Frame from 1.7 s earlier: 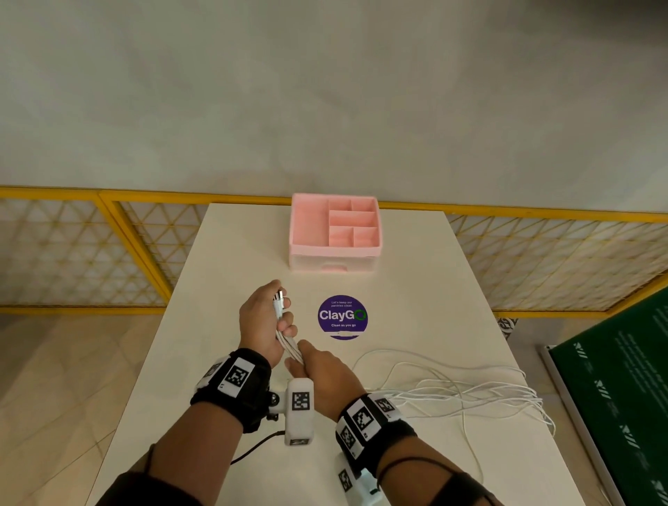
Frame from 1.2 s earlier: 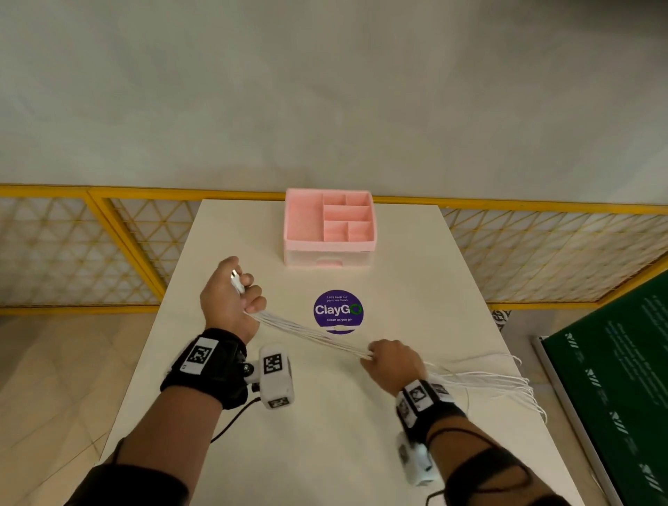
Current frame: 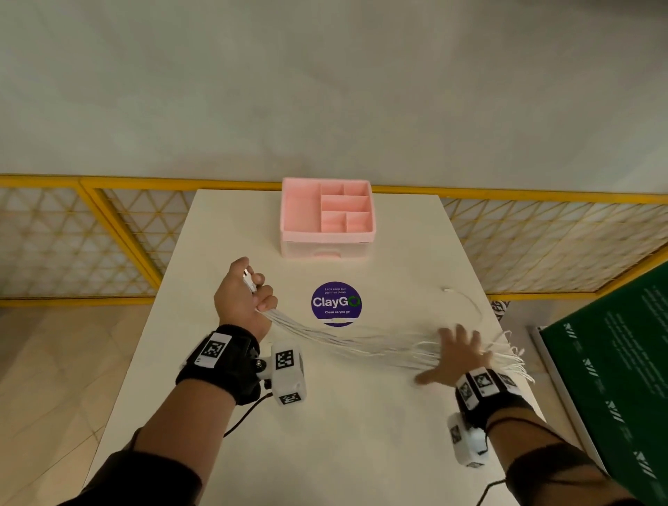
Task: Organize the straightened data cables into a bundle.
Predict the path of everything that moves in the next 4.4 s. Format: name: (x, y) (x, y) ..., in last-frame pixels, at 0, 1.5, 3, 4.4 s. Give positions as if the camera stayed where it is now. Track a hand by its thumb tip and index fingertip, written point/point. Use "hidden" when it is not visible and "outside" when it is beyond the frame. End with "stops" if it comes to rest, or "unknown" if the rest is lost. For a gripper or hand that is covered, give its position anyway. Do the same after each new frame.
bunch of white data cables: (381, 347) (406, 367) (346, 324) (346, 272)
left hand: (251, 262)/(250, 275) (275, 285)/(275, 296) (365, 336)/(343, 351) (372, 271)/(353, 305)
right hand: (414, 379)/(444, 331) (288, 342)/(301, 352) (330, 304)/(367, 319) (354, 278)/(349, 296)

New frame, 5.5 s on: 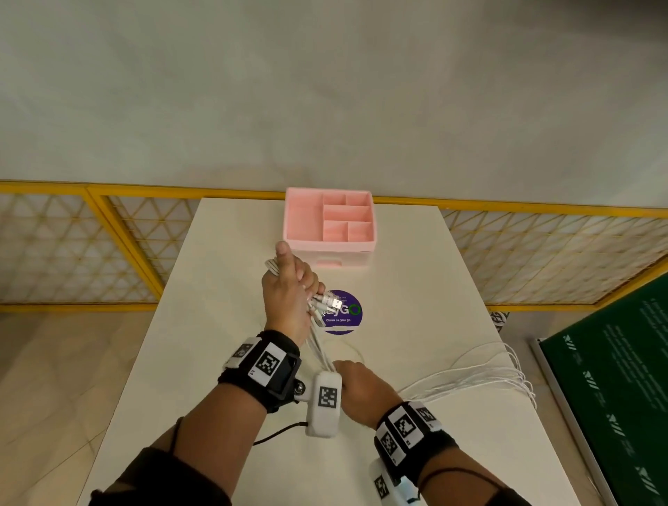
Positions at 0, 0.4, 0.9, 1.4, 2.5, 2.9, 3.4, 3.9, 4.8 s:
bunch of white data cables: (318, 342) (316, 362) (332, 303) (359, 330) (360, 316) (362, 314) (359, 309) (356, 331) (340, 300)
left hand: (283, 240)/(299, 277) (306, 270)/(306, 309) (358, 297)/(338, 325) (388, 329)/(363, 361) (369, 325)/(344, 338) (364, 322)/(338, 336) (369, 314)/(350, 339) (357, 313)/(332, 333) (320, 260)/(326, 292)
right hand: (324, 379)/(338, 391) (318, 386)/(346, 395) (335, 370)/(351, 370) (368, 334)/(373, 315) (352, 302)/(342, 318) (360, 325)/(342, 317) (361, 326)/(351, 315) (367, 316)/(384, 315) (325, 347)/(328, 354)

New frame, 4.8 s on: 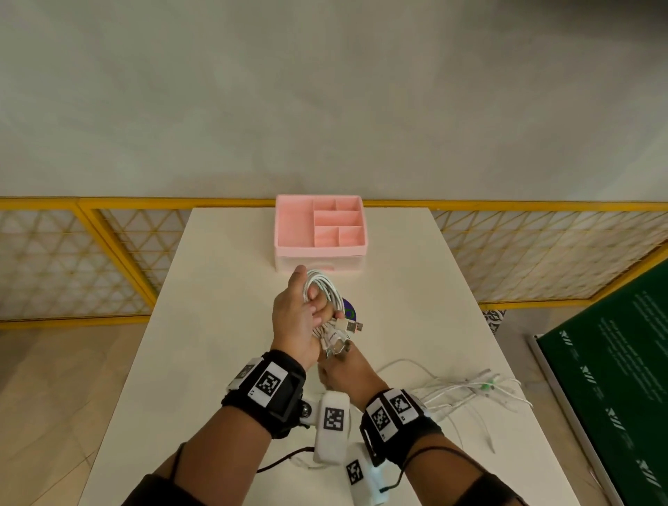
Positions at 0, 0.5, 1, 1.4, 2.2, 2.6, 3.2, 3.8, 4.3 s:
bunch of white data cables: (330, 306) (312, 317) (305, 325) (316, 308) (337, 358) (326, 343) (339, 336) (342, 318) (339, 320)
left hand: (308, 267)/(314, 299) (285, 256)/(296, 287) (287, 269)/(292, 295) (339, 319)/(329, 314) (348, 372)/(334, 360) (331, 357)/(321, 366) (356, 344)/(346, 352) (337, 306)/(325, 321) (332, 298)/(320, 315)
right hand: (317, 353)/(321, 361) (297, 369)/(318, 390) (312, 385)/(315, 381) (321, 384)/(318, 387) (347, 334)/(344, 367) (341, 333)/(327, 316) (349, 321)/(349, 316) (351, 307)/(353, 304) (348, 305)/(344, 308)

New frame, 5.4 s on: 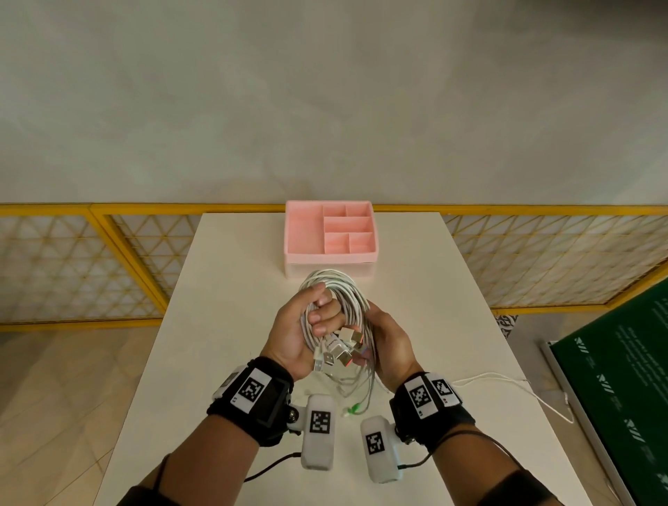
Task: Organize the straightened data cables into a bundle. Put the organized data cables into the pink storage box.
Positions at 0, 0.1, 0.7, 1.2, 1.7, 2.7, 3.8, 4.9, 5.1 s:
bunch of white data cables: (342, 323) (343, 324) (334, 317) (325, 317) (324, 324) (326, 314) (330, 342) (329, 353) (332, 360)
left hand: (326, 285)/(320, 304) (325, 283)/(319, 302) (319, 278)/(311, 302) (317, 285)/(316, 306) (322, 287)/(322, 300) (351, 332)/(341, 323) (341, 358)/(343, 344) (336, 366)/(331, 361) (344, 365)/(333, 361)
right hand: (361, 314)/(340, 310) (361, 307)/(340, 311) (340, 325)/(328, 335) (332, 351)/(333, 362) (329, 375)/(322, 366) (343, 368)/(338, 365) (361, 338)/(356, 335) (356, 370)/(310, 321) (339, 352)/(311, 321)

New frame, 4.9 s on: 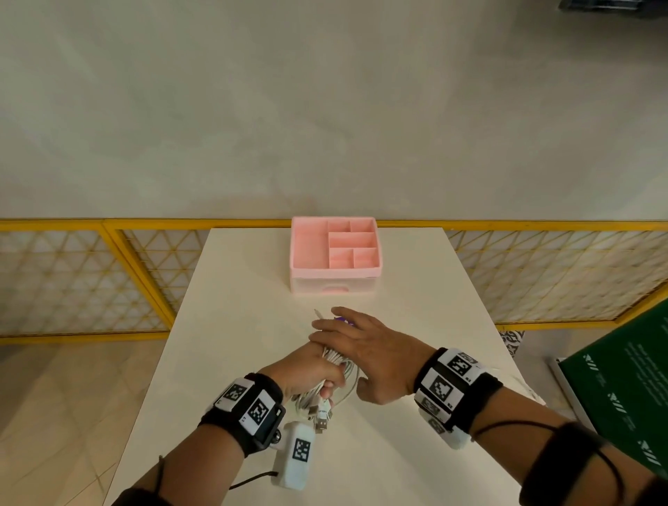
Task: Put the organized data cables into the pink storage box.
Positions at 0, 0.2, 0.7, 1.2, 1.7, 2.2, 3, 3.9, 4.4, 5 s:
bunch of white data cables: (334, 367) (337, 374) (347, 362) (351, 356) (354, 367) (352, 365) (340, 341) (304, 313) (338, 362) (349, 378)
left hand: (341, 380)/(336, 376) (349, 380)/(338, 376) (359, 360)/(355, 366) (355, 356)/(359, 358) (355, 360)/(360, 367) (355, 356)/(363, 355) (335, 328)/(342, 330) (297, 309)/(298, 314) (331, 319)/(343, 351) (367, 350)/(357, 360)
right hand: (360, 385)/(315, 335) (344, 366)/(316, 335) (354, 346)/(341, 326) (359, 341)/(351, 324) (355, 353)/(352, 340) (357, 360)/(351, 340) (369, 314)/(372, 330) (327, 378)/(342, 390) (333, 360)/(342, 371) (350, 346)/(348, 342)

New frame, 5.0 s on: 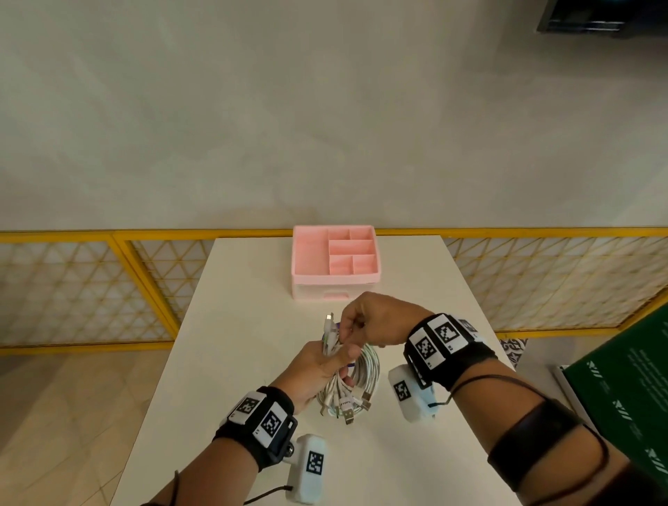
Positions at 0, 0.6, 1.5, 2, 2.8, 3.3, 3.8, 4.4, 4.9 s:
bunch of white data cables: (348, 376) (342, 364) (322, 328) (296, 315) (348, 367) (339, 349) (316, 319) (327, 318) (333, 324)
left hand: (363, 347)/(355, 359) (341, 332)/(338, 357) (304, 302)/(311, 322) (281, 296)/(292, 315) (328, 313)/(357, 347) (330, 315)/(331, 340) (301, 296)/(307, 316) (334, 325)/(336, 322) (339, 332)/(330, 324)
right hand: (348, 345)/(346, 341) (354, 315)/(351, 318) (358, 342)/(342, 345) (322, 380)/(321, 378) (333, 343)/(344, 333) (365, 312)/(359, 314) (350, 353)/(341, 365) (341, 307)/(340, 327) (341, 329)/(346, 329)

